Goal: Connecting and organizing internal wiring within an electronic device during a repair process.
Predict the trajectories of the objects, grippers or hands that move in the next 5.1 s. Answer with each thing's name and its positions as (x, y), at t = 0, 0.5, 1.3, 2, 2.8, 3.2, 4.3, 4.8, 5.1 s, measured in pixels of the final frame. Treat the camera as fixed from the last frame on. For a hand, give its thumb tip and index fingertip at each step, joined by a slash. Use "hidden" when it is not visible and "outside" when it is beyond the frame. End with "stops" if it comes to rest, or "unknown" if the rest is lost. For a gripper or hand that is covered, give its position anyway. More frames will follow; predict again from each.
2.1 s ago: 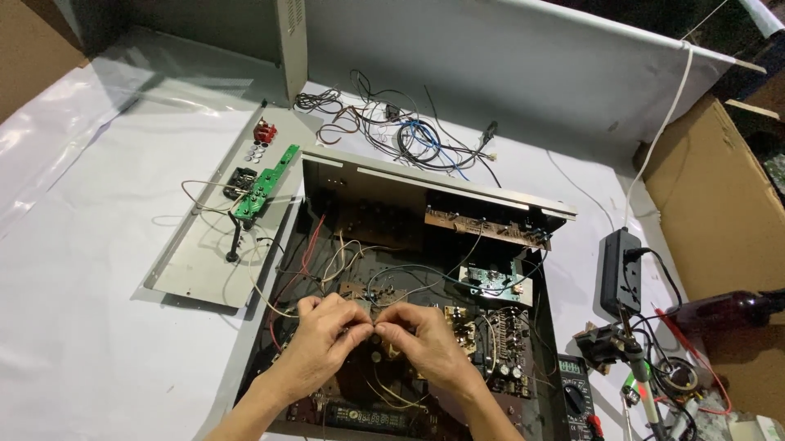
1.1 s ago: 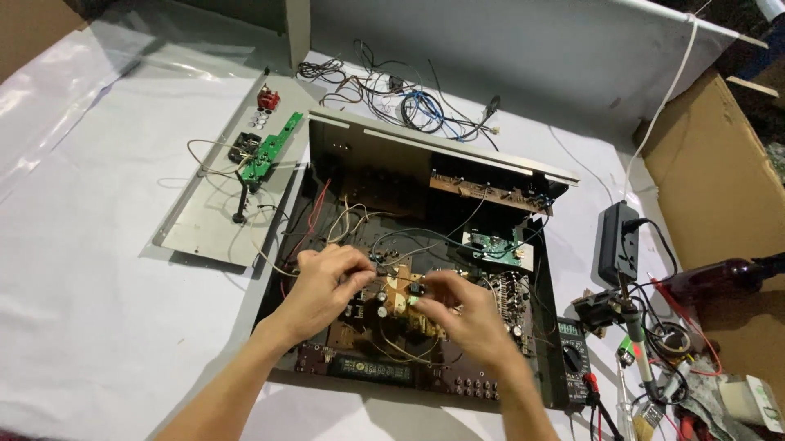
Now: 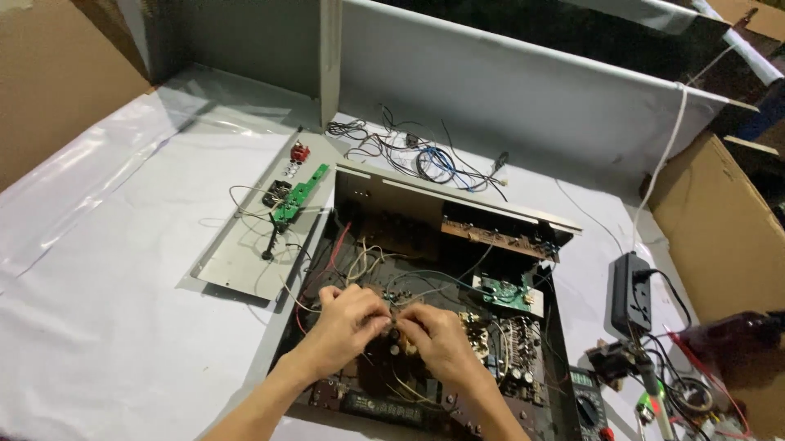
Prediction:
thin black wire: (394, 320) (394, 316) (353, 293) (346, 298) (380, 338) (381, 402) (281, 279) stops
cream-colored wire: (294, 301) (294, 301) (294, 301) (294, 301) (363, 286) (318, 320) stops
left hand: (386, 323)/(385, 326) (388, 319)/(387, 321) (319, 260)/(310, 254) (286, 290)/(297, 273) (354, 342)/(361, 347) (376, 417)/(373, 408) (273, 332)/(278, 319) stops
right hand: (399, 325)/(395, 327) (401, 324)/(397, 331) (402, 326)/(397, 332) (407, 323)/(404, 330) (408, 334)/(397, 324) (393, 404)/(392, 401) (426, 399)/(414, 397) (450, 260)/(443, 273) (445, 252)/(426, 261)

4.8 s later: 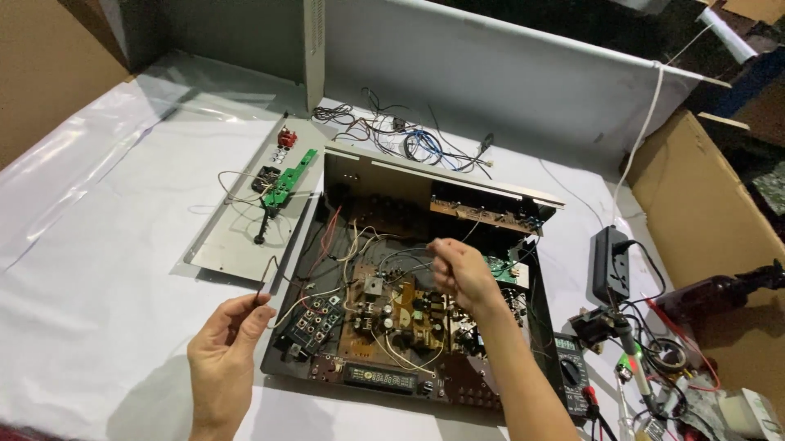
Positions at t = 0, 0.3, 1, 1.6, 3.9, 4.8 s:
thin black wire: (271, 261) (274, 263) (281, 259) (346, 263) (348, 396) (376, 395)
cream-colored wire: (309, 298) (309, 298) (309, 298) (336, 288) (399, 297) (404, 292)
left hand: (266, 316)/(267, 299) (270, 317)/(270, 301) (277, 314)/(279, 301) (346, 252)/(352, 244) (293, 427)/(317, 409) (335, 345)/(342, 332)
right hand: (439, 239)/(432, 252) (434, 231)/(415, 241) (393, 228)/(392, 237) (339, 301)/(349, 306) (438, 314)/(435, 307) (442, 311)/(437, 302)

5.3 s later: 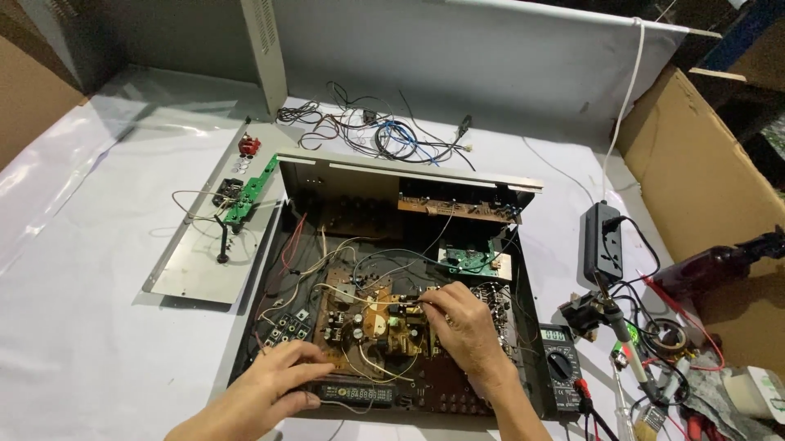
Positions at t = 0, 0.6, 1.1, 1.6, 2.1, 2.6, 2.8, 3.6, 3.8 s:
thin black wire: (343, 407) (347, 410) (346, 408) (337, 423) hidden hidden hidden hidden hidden
cream-colored wire: (368, 300) (370, 300) (368, 300) (367, 305) (395, 318) (399, 321) (397, 320) hidden hidden
left hand: (312, 399)/(334, 374) outside/(327, 370) (293, 416)/(298, 404) (317, 357)/(321, 341) (387, 339)/(393, 320) (396, 326)/(391, 325) (387, 329)/(388, 321) (386, 327)/(392, 321) (336, 295)/(343, 282)
right hand: (425, 306)/(421, 298) (426, 306)/(421, 298) (426, 305)/(422, 299) (425, 307)/(421, 301) (405, 326)/(406, 321) (404, 329)/(407, 322) (409, 319)/(410, 312) (420, 319)/(406, 294) (428, 305)/(418, 292)

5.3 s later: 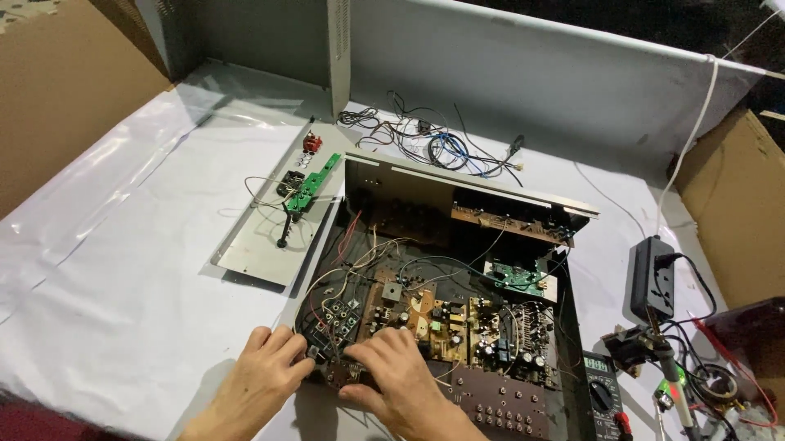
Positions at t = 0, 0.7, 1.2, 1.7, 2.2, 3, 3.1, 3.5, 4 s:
left hand: (305, 370)/(301, 372) (302, 359)/(310, 360) (352, 313)/(335, 298) (312, 297)/(316, 285) (323, 312)/(323, 308) (357, 347)/(354, 340) (361, 350)/(364, 327) (362, 352)/(364, 342) (359, 276)/(358, 274)
right hand: (338, 393)/(347, 353) (412, 327)/(405, 321) (385, 353)/(380, 341) (414, 325)/(407, 317) (410, 338)/(402, 330) (398, 371)/(385, 362) (399, 373)/(384, 361) (393, 366)/(394, 363) (436, 330)/(432, 335)

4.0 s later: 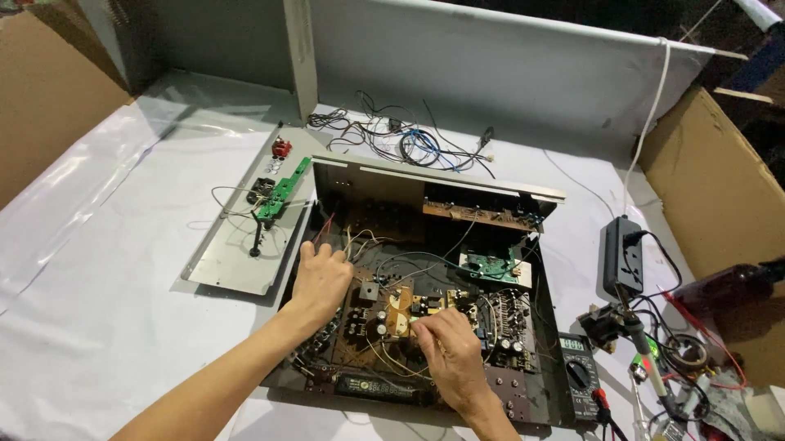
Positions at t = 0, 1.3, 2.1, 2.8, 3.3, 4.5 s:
left hand: (339, 277)/(338, 275) (396, 375)/(398, 371) (373, 369)/(377, 362) (382, 365)/(383, 371) (385, 377)/(387, 378) (395, 381)/(392, 377)
right hand: (416, 325)/(412, 330) (413, 381)/(418, 376) (420, 369)/(426, 371) (411, 379)/(412, 379) (418, 386)/(415, 383) (435, 364)/(424, 359)

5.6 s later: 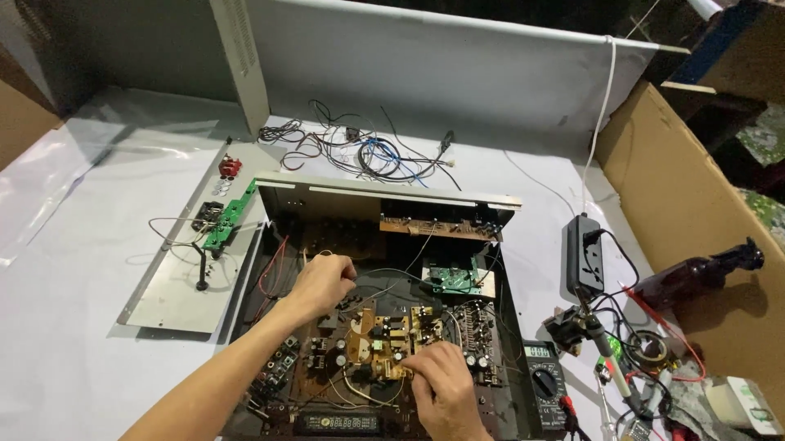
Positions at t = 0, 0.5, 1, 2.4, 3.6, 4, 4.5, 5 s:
left hand: (349, 286)/(347, 283) (341, 295)/(342, 286) (341, 305)/(339, 302) (422, 382)/(434, 368) (383, 385)/(394, 374) (388, 381)/(396, 375) (287, 312)/(288, 303) (296, 302)/(294, 298)
right hand: (416, 372)/(405, 369) (416, 373)/(406, 368) (418, 374)/(407, 368) (486, 376)/(489, 367) (560, 345)/(560, 342) (570, 352)/(576, 353) (567, 369)/(568, 359) (438, 344)/(439, 341)

